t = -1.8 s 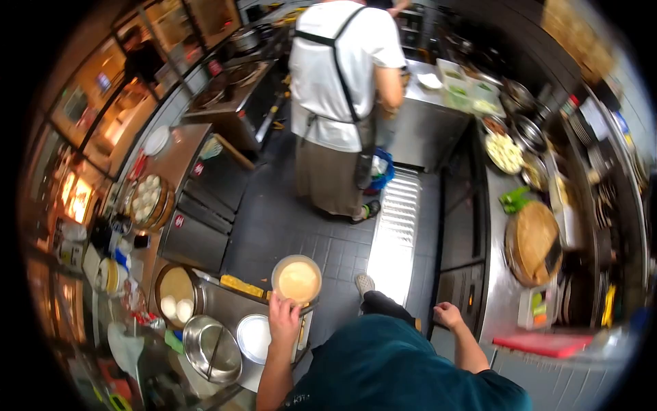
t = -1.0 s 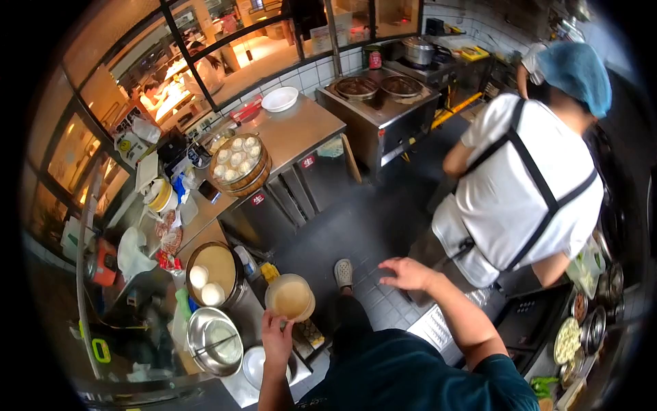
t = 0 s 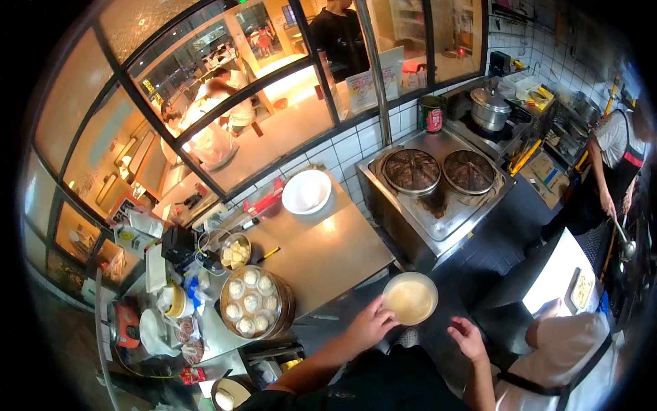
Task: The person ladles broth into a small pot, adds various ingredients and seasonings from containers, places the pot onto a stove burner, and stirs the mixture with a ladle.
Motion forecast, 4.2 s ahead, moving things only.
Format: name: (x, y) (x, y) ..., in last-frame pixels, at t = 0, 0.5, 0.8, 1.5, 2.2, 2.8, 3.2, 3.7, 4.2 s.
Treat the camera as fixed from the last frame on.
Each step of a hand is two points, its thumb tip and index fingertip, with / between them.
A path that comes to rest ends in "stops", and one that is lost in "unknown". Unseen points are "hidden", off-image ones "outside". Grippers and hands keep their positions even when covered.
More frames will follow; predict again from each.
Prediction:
round plastic tub of beige paste: (410, 299) (444, 240) (462, 216) (520, 200) (551, 151) (550, 121) (535, 109) stops
left hand: (397, 322)/(392, 316) (434, 255)/(430, 247) (453, 226)/(453, 218) (519, 199)/(521, 182) (543, 141)/(543, 138) (551, 128)/(550, 132) (549, 114)/(551, 117) (538, 102)/(533, 97) (535, 98)/(533, 97)
right hand: (450, 329)/(452, 321) (471, 240)/(466, 241) (483, 214)/(478, 216) (539, 202)/(534, 203) (559, 152)/(558, 156) (556, 122)/(556, 125) (541, 109)/(540, 113) stops

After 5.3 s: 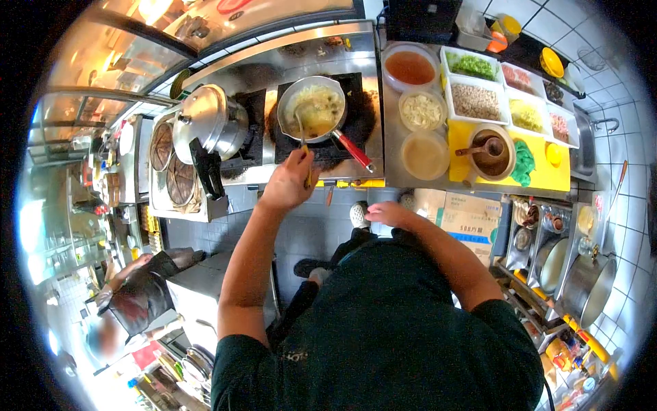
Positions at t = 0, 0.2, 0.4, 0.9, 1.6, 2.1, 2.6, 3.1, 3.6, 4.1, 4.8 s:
yellow-handled metal ladle: (303, 142) (309, 155) (306, 137) (314, 145) (306, 135) (308, 153) (298, 153) (294, 149) (311, 161) (370, 173) (414, 192)
left hand: (314, 170)/(314, 155) (314, 180)/(316, 163) (310, 170)/(312, 152) (315, 177)/(317, 157) (308, 167)/(306, 157) (309, 188)/(304, 180) (303, 188)/(298, 179) (308, 188)/(301, 180) (327, 217)/(329, 205) (357, 229)/(364, 215) (399, 238)/(411, 227)
right hand: (368, 221)/(366, 214) (344, 209)/(345, 204) (329, 185)/(330, 187) (326, 195)/(333, 188) (357, 163)/(368, 153) (356, 167)/(364, 164) (355, 174)/(367, 165) (353, 181)/(365, 167) (380, 212)/(387, 185) (442, 192)/(436, 193) (432, 178)/(431, 179)

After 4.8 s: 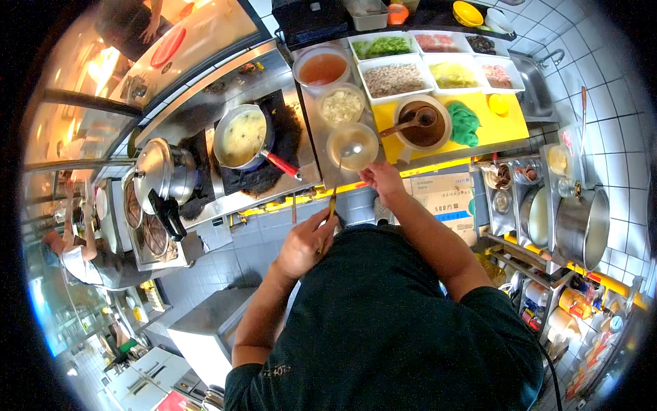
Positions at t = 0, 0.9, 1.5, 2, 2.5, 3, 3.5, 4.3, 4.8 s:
yellow-handled metal ladle: (337, 185) (341, 173) (335, 187) (336, 184) (339, 188) (328, 189) (311, 177) (339, 180) (340, 186)
left hand: (330, 233)/(336, 219) (334, 223)/(339, 208) (323, 228)/(326, 211) (327, 232)/(332, 216) (327, 235)/(333, 220) (309, 223)/(316, 214) (280, 206)/(288, 196) (328, 234)/(337, 219) (326, 242)/(335, 226)

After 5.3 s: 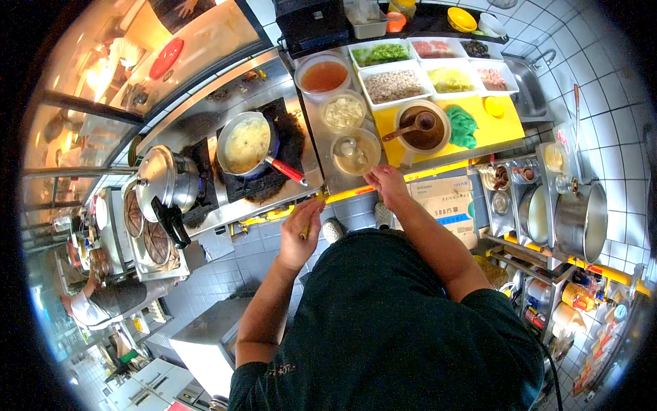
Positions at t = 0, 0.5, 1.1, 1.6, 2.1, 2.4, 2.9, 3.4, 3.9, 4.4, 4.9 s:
yellow-handled metal ladle: (326, 182) (343, 195) (323, 188) (242, 168) (230, 163) (219, 185) (220, 181) (219, 191) (226, 194) (248, 182) (243, 166)
left hand: (320, 217)/(320, 202) (334, 242)/(339, 227) (297, 222)/(302, 213) (259, 204)/(255, 192) (242, 200)/(240, 186) (245, 222)/(241, 216) (237, 215)/(233, 209) (237, 222)/(234, 213) (239, 214)/(238, 209) (269, 225)/(263, 213) (271, 213)/(266, 199)
right hand: (373, 167)/(372, 167) (373, 167)/(371, 169) (370, 172)/(371, 172) (376, 191)/(372, 197) (402, 231)/(409, 226) (402, 242)/(407, 234) (393, 219)/(392, 221) (390, 232)/(390, 222) (365, 235)/(378, 241) (387, 221)/(400, 227) (405, 206)/(417, 213)

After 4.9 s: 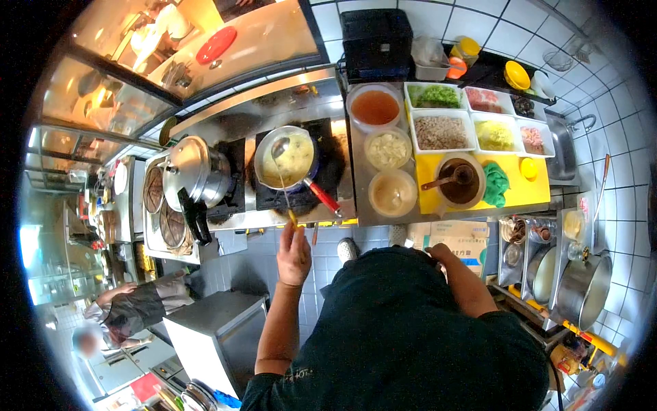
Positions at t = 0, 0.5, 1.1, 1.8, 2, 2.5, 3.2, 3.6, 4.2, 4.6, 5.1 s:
yellow-handled metal ladle: (284, 188) (389, 125) (383, 119) (303, 162) (296, 167) (275, 193) (276, 189) (288, 193) (435, 118) (475, 99) (467, 91)
left hand: (303, 239)/(301, 225) (383, 148)/(385, 138) (368, 126)/(368, 126) (295, 189)/(293, 185) (295, 205)/(296, 193) (281, 215)/(281, 208) (292, 228)/(291, 214) (298, 239)/(301, 223) (427, 188)/(433, 171) (475, 138)/(476, 123) (439, 96)/(440, 95)
right hand: (424, 247)/(433, 256) (437, 246)/(443, 253) (448, 246)/(449, 254) (441, 248)/(444, 250) (439, 245)/(441, 250) (425, 262)/(429, 261) (479, 255)/(474, 260) (535, 192)/(537, 193) (466, 117)/(465, 110) stops

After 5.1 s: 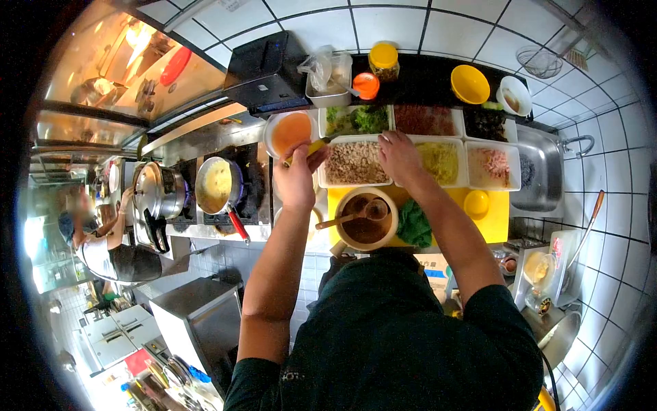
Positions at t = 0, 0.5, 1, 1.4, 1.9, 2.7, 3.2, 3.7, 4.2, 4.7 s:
yellow-handled metal ladle: (334, 136) (303, 153) (203, 213) (207, 223) (208, 210) (220, 208) stops
metal seasoning tin with plastic bag and spoon: (328, 79) (328, 79) (328, 79) (328, 79) (328, 79) (328, 79) (328, 77) (319, 103) (289, 236) (260, 253)
left hand: (302, 145)/(310, 140) (258, 178)/(267, 170) (193, 246)/(194, 237) (210, 247)/(210, 240) (211, 240)/(211, 233) (244, 239)/(233, 226) (319, 97)/(325, 106) (304, 127)/(312, 126) (258, 244)/(268, 235) (239, 282)/(232, 259)
right hand: (380, 151)/(383, 137) (375, 160)/(378, 144) (356, 166)/(362, 149) (342, 175)/(348, 158) (340, 170)/(348, 154) (387, 166)/(395, 150) (411, 177)/(417, 161) (417, 174)/(422, 163) (297, 227)/(288, 197) (282, 254)/(280, 225)

